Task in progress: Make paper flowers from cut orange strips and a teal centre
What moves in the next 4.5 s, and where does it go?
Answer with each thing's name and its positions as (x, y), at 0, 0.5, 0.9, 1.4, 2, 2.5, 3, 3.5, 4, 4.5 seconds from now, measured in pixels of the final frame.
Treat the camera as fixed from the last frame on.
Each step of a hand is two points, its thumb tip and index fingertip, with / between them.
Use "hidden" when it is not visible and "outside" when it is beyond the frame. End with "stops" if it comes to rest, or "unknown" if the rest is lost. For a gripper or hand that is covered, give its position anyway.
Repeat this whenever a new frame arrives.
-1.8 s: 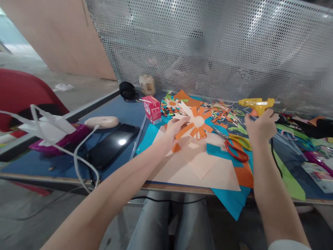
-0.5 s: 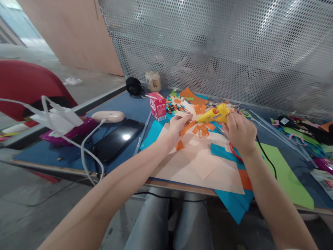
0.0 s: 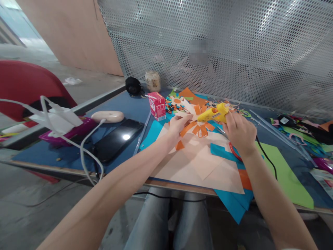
yellow hot glue gun: (215, 112) (215, 114) (248, 101) (244, 127) (259, 137) stops
orange and peach paper flower with teal centre: (200, 122) (200, 121) (199, 118) (200, 119) (206, 124) (217, 114) (218, 122) (223, 124) (222, 123) (215, 120)
left hand: (194, 116)/(191, 116) (192, 115)/(189, 114) (191, 115)/(189, 115) (194, 116)/(192, 116) (199, 116)/(197, 120) (189, 106)/(192, 107) (207, 127)/(210, 116) (207, 130)/(216, 127) (206, 129)/(213, 128) (205, 119)/(204, 115)
right hand: (225, 123)/(223, 112) (226, 123)/(222, 112) (238, 115)/(254, 107) (239, 126)/(251, 125) (217, 126)/(214, 125) (221, 120)/(221, 123) (223, 123)/(220, 121) (229, 125)/(226, 120) (228, 124)/(225, 120) (220, 124)/(222, 127)

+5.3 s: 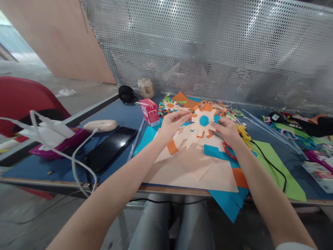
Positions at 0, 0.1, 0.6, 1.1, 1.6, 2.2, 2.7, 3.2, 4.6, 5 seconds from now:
orange and peach paper flower with teal centre: (204, 121) (204, 121) (204, 121) (201, 127) (199, 128) (198, 128) (198, 128) (206, 120) (201, 125) (199, 125)
left hand: (191, 115)/(190, 114) (191, 116)/(190, 115) (190, 114)/(190, 115) (191, 122)/(194, 120) (194, 126)/(191, 120) (193, 126)/(191, 120) (192, 126)/(192, 120) (183, 113)/(184, 119) (194, 123)/(190, 120) (194, 125)/(189, 119)
right hand: (210, 124)/(218, 129) (210, 124)/(220, 129) (210, 123)/(216, 128) (214, 129)/(205, 129) (211, 131)/(202, 130) (210, 131)/(201, 131) (210, 132)/(200, 132) (211, 121)/(220, 127) (206, 125)/(217, 129) (205, 126)/(215, 130)

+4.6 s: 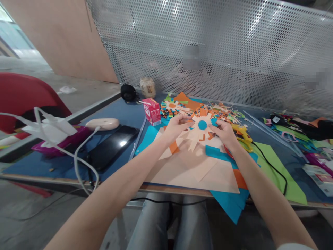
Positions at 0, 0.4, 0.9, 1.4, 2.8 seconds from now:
yellow hot glue gun: (242, 133) (242, 133) (237, 127) (242, 122) (218, 117)
orange and peach paper flower with teal centre: (202, 125) (201, 126) (199, 133) stops
right hand: (208, 125)/(218, 130) (207, 126)/(216, 131) (235, 123)/(241, 123) (239, 126)/(250, 123) (216, 122)/(220, 115)

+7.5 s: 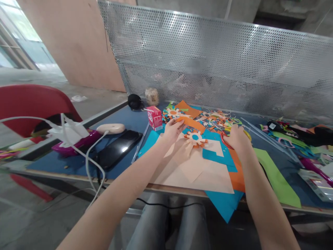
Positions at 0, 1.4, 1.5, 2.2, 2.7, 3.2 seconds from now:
red-handled scissors: (226, 138) (210, 137) (208, 136) (208, 139) stops
wide orange paper strip: (191, 124) (175, 108) stops
left hand: (183, 121)/(180, 119) (181, 116)/(179, 115) (179, 114)/(178, 113) (180, 115)/(178, 114) (181, 117)/(180, 114) (182, 117)/(179, 117)

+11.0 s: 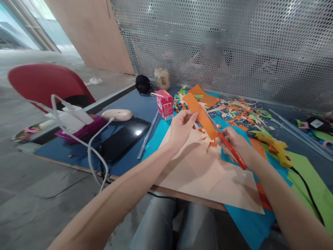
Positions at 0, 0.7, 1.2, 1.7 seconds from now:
red-handled scissors: (225, 141) (225, 141) (225, 141) (230, 135)
wide orange paper strip: (201, 116) (203, 118) (205, 121) (206, 122)
right hand: (214, 141)/(222, 139) (215, 142)/(222, 139) (218, 141)/(223, 139) (220, 130)/(228, 130)

